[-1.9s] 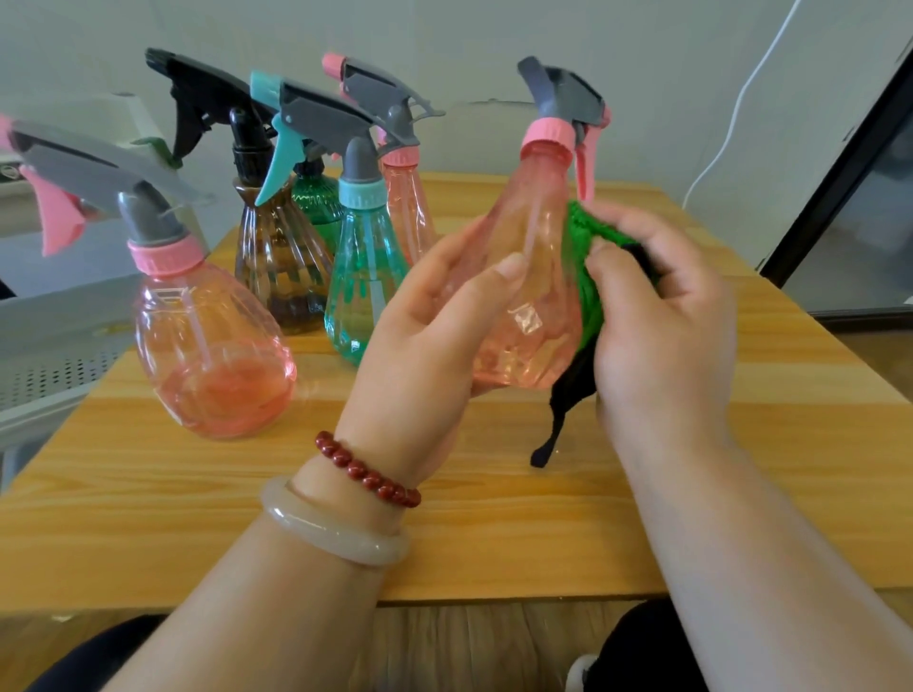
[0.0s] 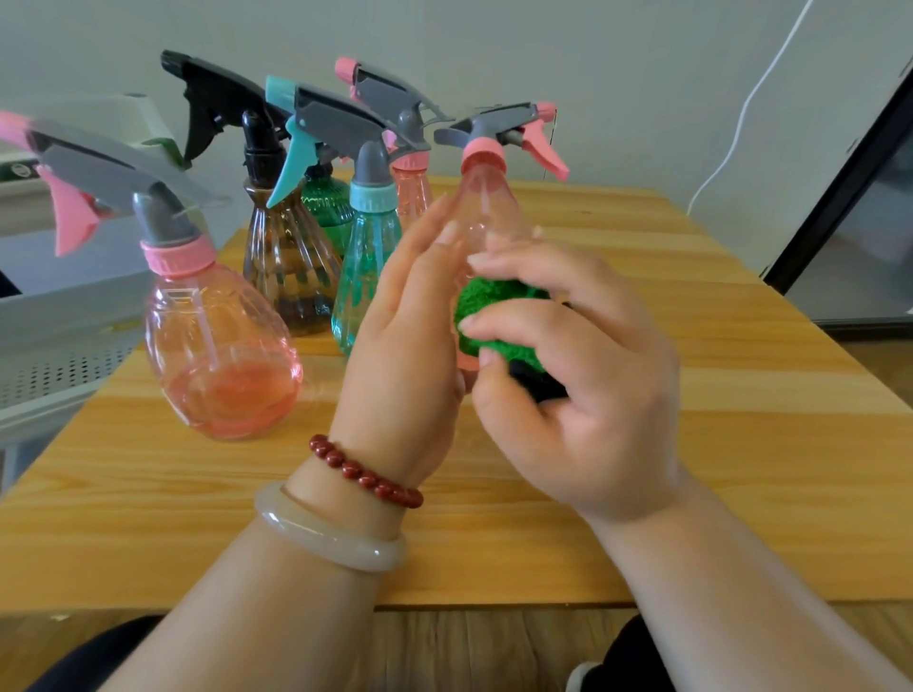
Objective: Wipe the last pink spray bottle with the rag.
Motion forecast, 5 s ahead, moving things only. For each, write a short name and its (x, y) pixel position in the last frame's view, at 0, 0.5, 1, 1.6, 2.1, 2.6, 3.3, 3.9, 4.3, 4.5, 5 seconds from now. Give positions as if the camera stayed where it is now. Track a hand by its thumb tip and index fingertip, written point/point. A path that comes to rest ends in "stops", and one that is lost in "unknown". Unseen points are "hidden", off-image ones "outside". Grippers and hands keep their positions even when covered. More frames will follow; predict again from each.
pink spray bottle with grey trigger head: (489, 235) (494, 244) (525, 271) (503, 254) (470, 252) (454, 264) (512, 267) (499, 272) (490, 250) (506, 246) (478, 253)
green rag with black trim: hidden hidden (590, 300) (548, 322) (543, 322) (502, 340) (563, 346) (539, 372) (531, 393) (549, 377) (579, 309)
left hand: (470, 239)/(490, 220) (474, 247)/(494, 221) (519, 268)/(519, 212) (489, 265)/(498, 197) (446, 239)/(468, 191) (455, 229)/(469, 206) (492, 266)/(505, 198) (488, 288)/(510, 203) (474, 249)/(484, 183) (493, 243)/(525, 188) (487, 249)/(461, 179)

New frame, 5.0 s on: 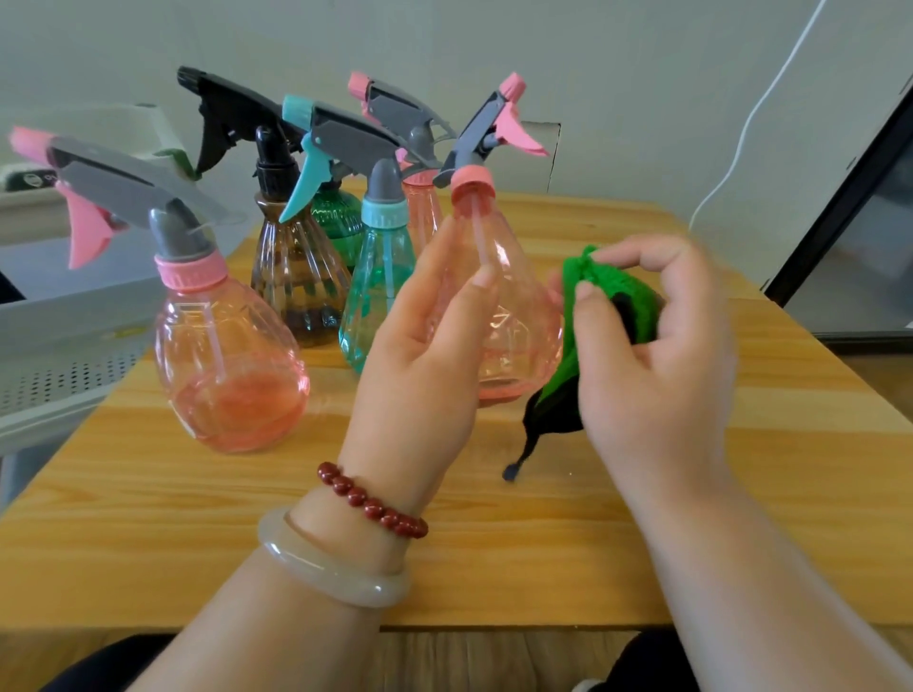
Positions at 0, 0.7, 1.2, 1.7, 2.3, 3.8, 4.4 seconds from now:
pink spray bottle with grey trigger head: (492, 271) (480, 260) (507, 275) (513, 279) (495, 260) (520, 274) (519, 277)
green rag with black trim: (592, 328) (501, 367) (534, 359) (566, 356) (532, 366) (575, 352) (573, 327)
left hand: (502, 269)/(475, 198) (460, 273)/(476, 221) (495, 290)/(506, 217) (499, 291)/(512, 222) (525, 281)/(489, 207) (523, 292)/(506, 222) (523, 287)/(498, 232)
right hand: (585, 288)/(592, 260) (492, 322)/(476, 299) (545, 281)/(516, 242) (569, 278)/(536, 240) (558, 272)/(545, 227) (579, 273)/(542, 237) (575, 263)/(577, 219)

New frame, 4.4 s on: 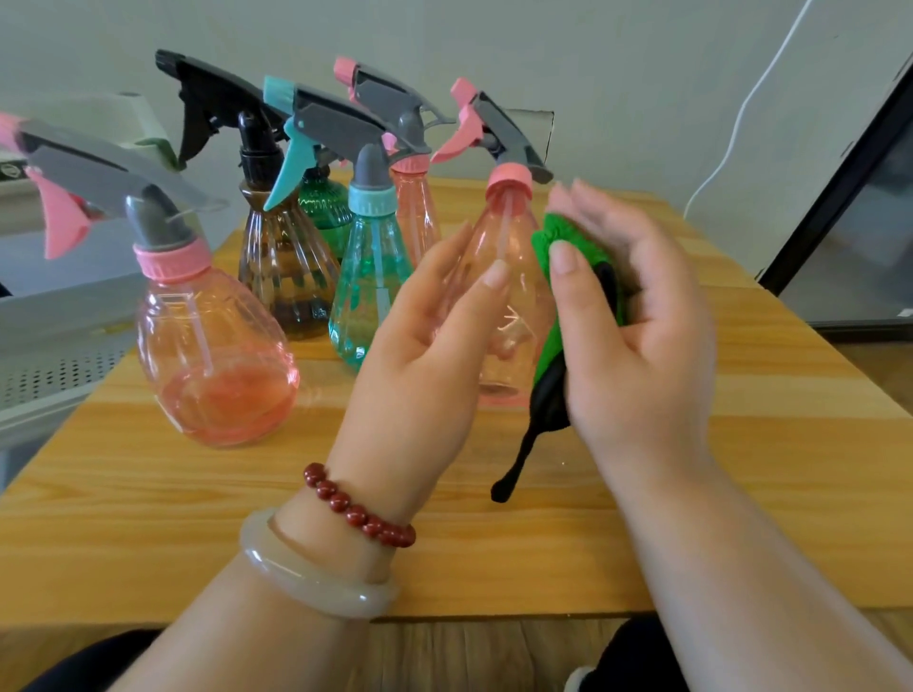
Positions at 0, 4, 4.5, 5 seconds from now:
pink spray bottle with grey trigger head: (508, 264) (515, 295) (491, 325) (505, 292)
green rag with black trim: (564, 314) (569, 337) (562, 329) (555, 320)
left hand: (511, 273)/(487, 218) (477, 256)/(517, 236) (471, 274)/(505, 264) (461, 277)/(494, 263)
right hand: (565, 249)/(567, 204) (580, 267)/(557, 233) unknown

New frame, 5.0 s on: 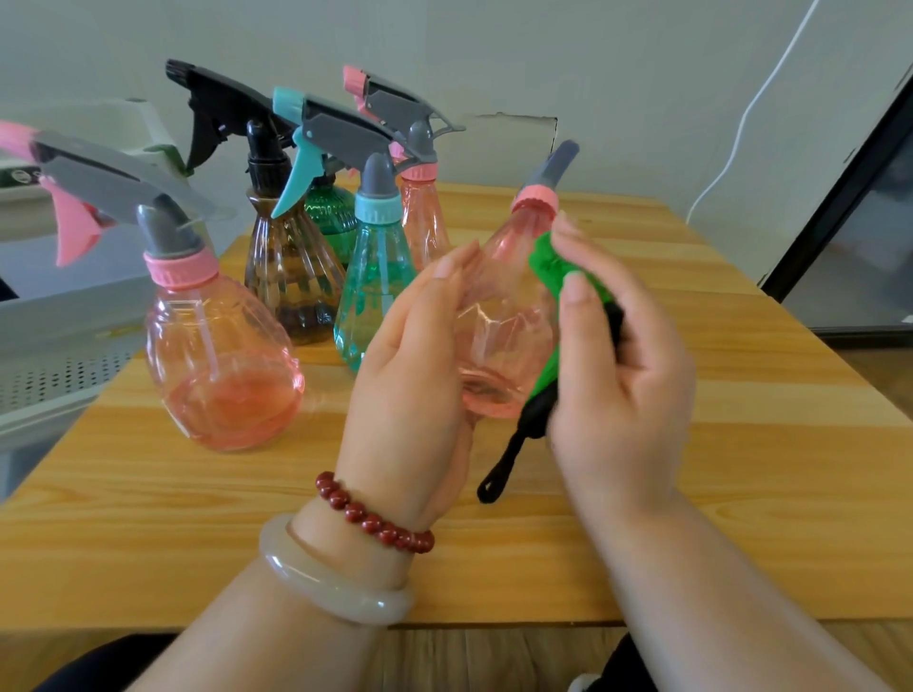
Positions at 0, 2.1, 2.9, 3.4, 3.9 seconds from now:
pink spray bottle with grey trigger head: (509, 300) hidden (529, 272) (534, 308) (535, 317)
green rag with black trim: (559, 328) (581, 317) (607, 308) (622, 327) (614, 354)
right hand: (578, 280)/(560, 234) (599, 261)/(588, 232) (494, 322)/(599, 211) (529, 311)/(578, 236) (600, 283)/(595, 275)

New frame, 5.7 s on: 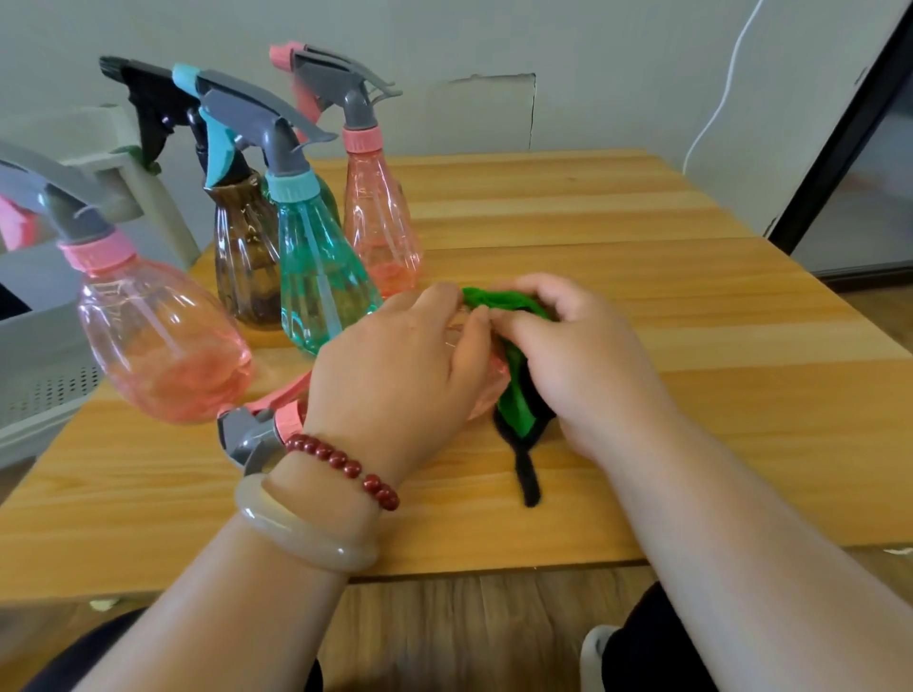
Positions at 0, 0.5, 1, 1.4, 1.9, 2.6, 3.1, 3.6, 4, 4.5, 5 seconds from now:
pink spray bottle with grey trigger head: (414, 382) (413, 389) (411, 395) (391, 412) stops
green rag with black trim: (519, 371) (532, 400) (532, 370) (525, 404) (551, 434) (541, 417) (561, 440) (566, 438) (540, 416) (558, 444) (506, 387)
left hand: (483, 299)/(466, 301) (482, 308)/(466, 307) (470, 314)/(464, 302) (443, 324)/(451, 335) (435, 319)/(445, 342) (438, 326)/(446, 348) (435, 326)/(441, 358) (434, 329)/(441, 365) (435, 327)/(439, 353) (431, 323)/(440, 349) (435, 327)/(438, 361)
right hand: (490, 306)/(479, 297) (488, 331)/(478, 325) (495, 315)/(487, 301) (481, 354)/(472, 343) (489, 378)/(484, 379) (490, 369)/(497, 372) (498, 412)/(496, 408) (499, 394)/(493, 403) (499, 371)/(482, 369) (500, 417)/(489, 426) (484, 328)/(468, 314)

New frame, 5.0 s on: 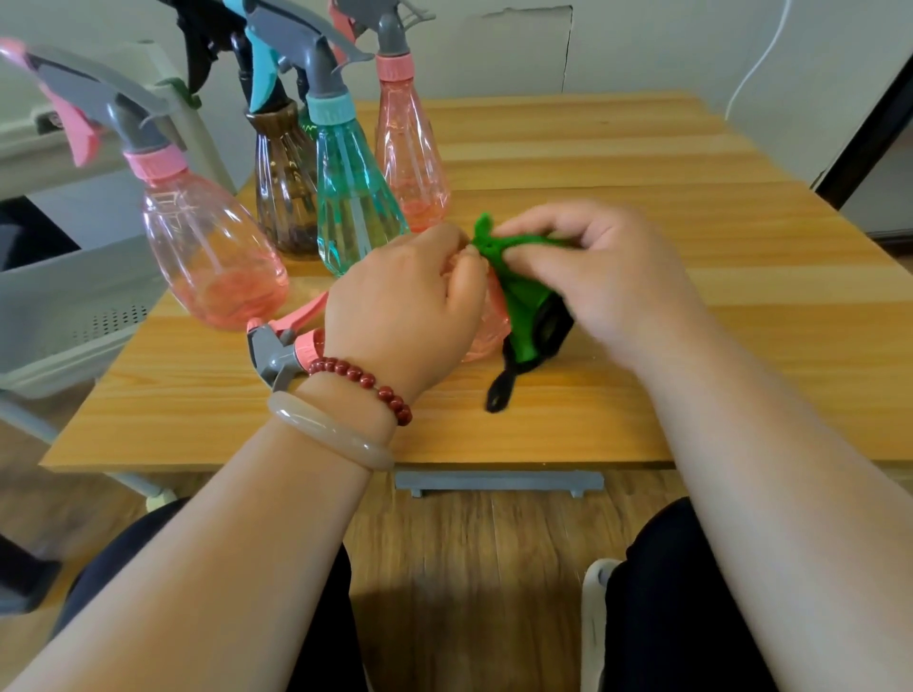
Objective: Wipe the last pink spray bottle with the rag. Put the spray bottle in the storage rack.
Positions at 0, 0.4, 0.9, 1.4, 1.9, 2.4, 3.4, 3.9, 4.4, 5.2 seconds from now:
pink spray bottle with grey trigger head: (414, 324) (412, 326) (411, 323) (411, 325) (407, 326) (391, 314) (321, 290) (305, 239) (308, 123) (301, 83)
green rag with black trim: (525, 300) (527, 342) (559, 352) (543, 265) (524, 290) (583, 287) stops
left hand: (461, 243)/(462, 280) (459, 243)/(466, 267) (457, 243)/(466, 273) (461, 235)/(469, 253) (462, 236)/(467, 214) (355, 272)/(364, 247) (218, 207)/(138, 127) (320, 130)/(309, 35) (324, 100)/(377, 29) (286, 24)/(317, 78)
right hand: (506, 247)/(493, 228) (498, 280)/(484, 276) (513, 297)/(504, 288) (535, 246)/(518, 213) (519, 276)/(506, 239) (400, 381)/(370, 237) (335, 392)/(389, 220) (291, 262)/(389, 176) (343, 249)/(401, 213) (356, 30)/(422, 19)

